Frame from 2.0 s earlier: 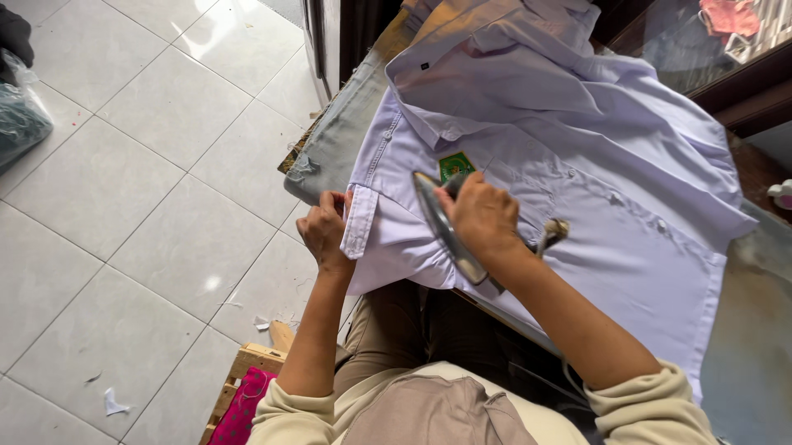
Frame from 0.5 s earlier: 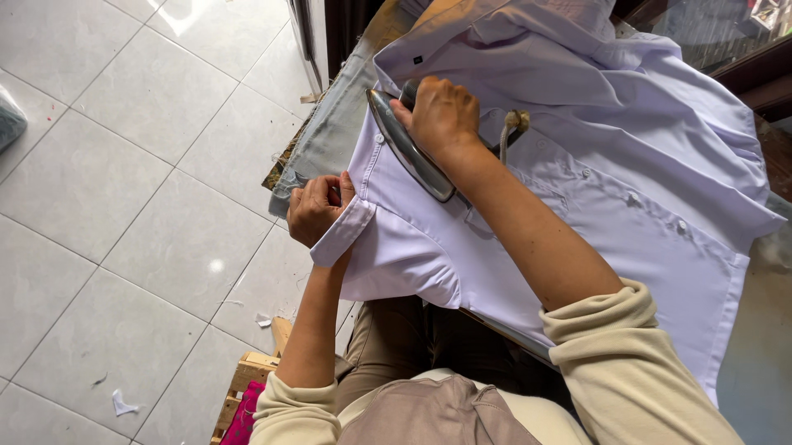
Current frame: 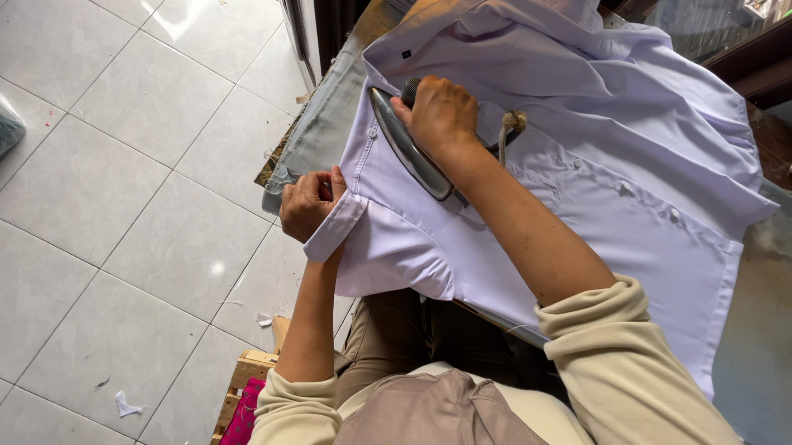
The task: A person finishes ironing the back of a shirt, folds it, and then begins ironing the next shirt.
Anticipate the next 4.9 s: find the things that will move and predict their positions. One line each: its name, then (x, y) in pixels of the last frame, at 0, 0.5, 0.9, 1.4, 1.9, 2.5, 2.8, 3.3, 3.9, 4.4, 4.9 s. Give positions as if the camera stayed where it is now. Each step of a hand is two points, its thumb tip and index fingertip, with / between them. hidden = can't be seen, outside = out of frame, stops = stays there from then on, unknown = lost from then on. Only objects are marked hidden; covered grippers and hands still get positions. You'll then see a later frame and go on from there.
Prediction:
metal clothes iron with dark handle: (423, 145) (474, 207) (443, 210) (442, 211) (499, 175) (548, 246) (562, 248) (562, 227) (563, 285) (606, 304) (669, 287)
white shirt with green badge: (551, 161) (546, 149) (548, 150) (565, 155) (564, 158) (563, 169) (566, 168) (566, 165) (564, 166) (567, 163) (587, 163)
left hand: (334, 167)/(332, 187) (334, 166)/(333, 184) (334, 166)/(331, 185) (338, 167)/(334, 185) (337, 168)/(335, 185) (335, 168)/(332, 186) (336, 168)/(332, 186) (338, 167)/(332, 185) (335, 170)/(330, 185) (352, 166)/(344, 165) (527, 216)/(524, 178)
right hand: (394, 104)/(430, 103) (442, 191)/(480, 186) (409, 197)/(447, 187) (411, 192)/(445, 187) (483, 125)/(517, 133) (519, 238)/(558, 227) (536, 250)/(571, 239) (537, 198)/(576, 210) (530, 275)/(569, 273) (579, 276)/(606, 291) (666, 242)/(692, 269)

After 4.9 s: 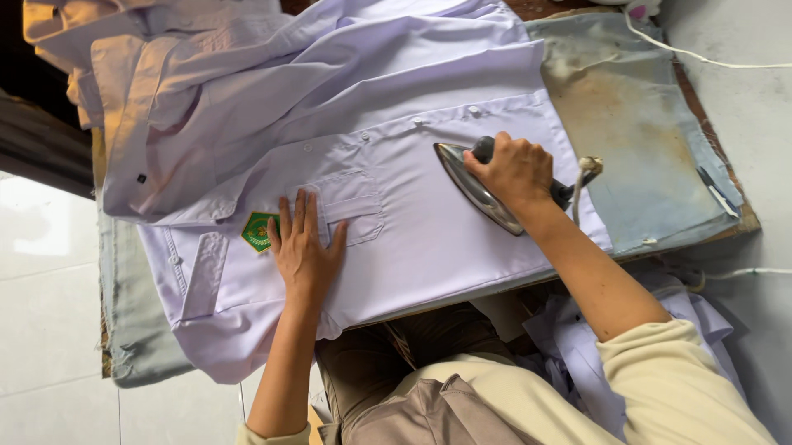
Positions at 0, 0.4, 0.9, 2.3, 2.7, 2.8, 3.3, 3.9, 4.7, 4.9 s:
metal clothes iron with dark handle: (493, 185) (471, 188) (410, 192) (362, 188) (354, 180) (353, 183) (362, 187) (382, 206) (348, 234) (313, 205)
left hand: (339, 225)/(311, 199) (303, 217)/(296, 208) (278, 220)/(277, 209) unknown
right hand: (460, 155)/(499, 157) (437, 173)/(476, 163) (380, 164)/(413, 161) (327, 159)/(361, 152) (322, 145)/(354, 139) (323, 153)/(355, 145) (332, 159)/(364, 150) (353, 175)/(391, 170) (312, 204)/(354, 195) (276, 177)/(310, 168)

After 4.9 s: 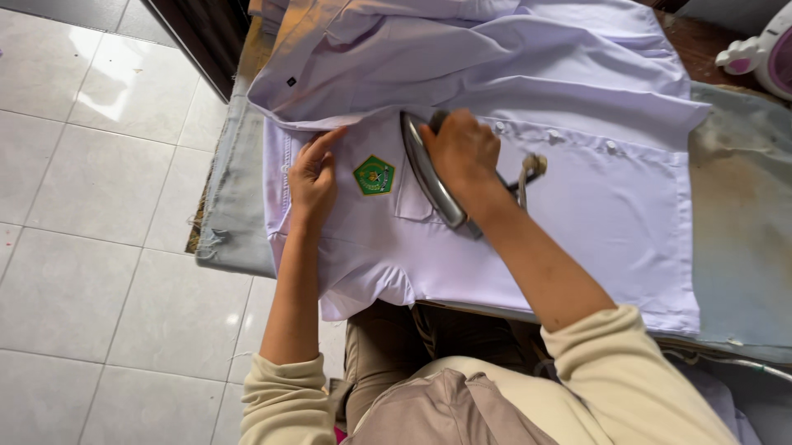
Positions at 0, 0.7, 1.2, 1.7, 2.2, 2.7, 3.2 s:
metal clothes iron with dark handle: (441, 171) (426, 149) (435, 176) (413, 205) (450, 237) (589, 234) (608, 202)
white shirt with green badge: (460, 130) (462, 130) (462, 129) (464, 127) (473, 128) (477, 131) (492, 131)
left hand: (326, 160)/(338, 125) (315, 159)/(322, 135) (317, 156)/(314, 119) (301, 145)/(299, 116) (285, 143)/(290, 121) (309, 143)/(311, 124) (447, 207)/(443, 182)
right hand: (421, 129)/(453, 135) (407, 103)/(432, 113) (414, 133)/(446, 139) (381, 176)/(413, 175) (423, 216)/(454, 215) (581, 189)/(620, 211) (602, 160)/(640, 175)

